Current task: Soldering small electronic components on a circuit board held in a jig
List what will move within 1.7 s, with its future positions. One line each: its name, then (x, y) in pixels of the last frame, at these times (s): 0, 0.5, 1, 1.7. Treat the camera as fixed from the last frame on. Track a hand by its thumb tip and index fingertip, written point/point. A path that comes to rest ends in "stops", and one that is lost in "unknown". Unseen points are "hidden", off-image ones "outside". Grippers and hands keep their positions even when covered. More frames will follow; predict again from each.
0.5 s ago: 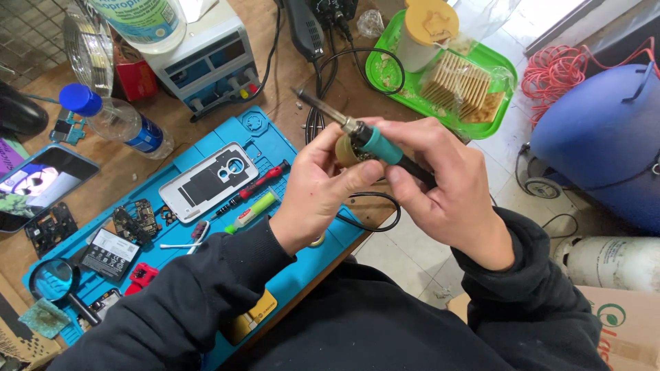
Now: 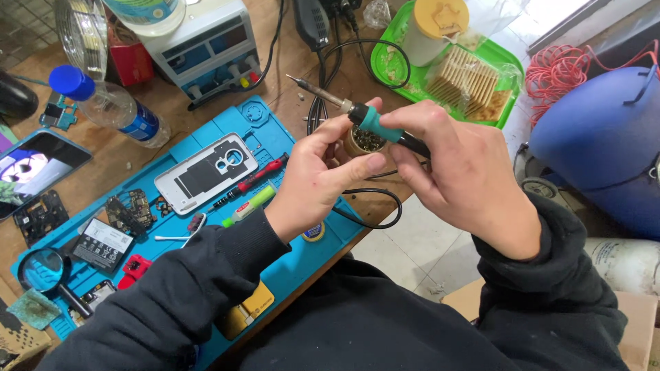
soldering iron with teal and black handle: (371, 122) (372, 122) (365, 124) outside
round brass tip cleaner pot: (364, 141) (360, 137) (350, 134) hidden
left hand: (383, 159)/(379, 114) (375, 153)/(377, 107) (369, 152)/(356, 93) outside/(302, 319)
right hand: (395, 148)/(394, 115) (380, 149)/(393, 119) (359, 151)/(391, 128) unknown

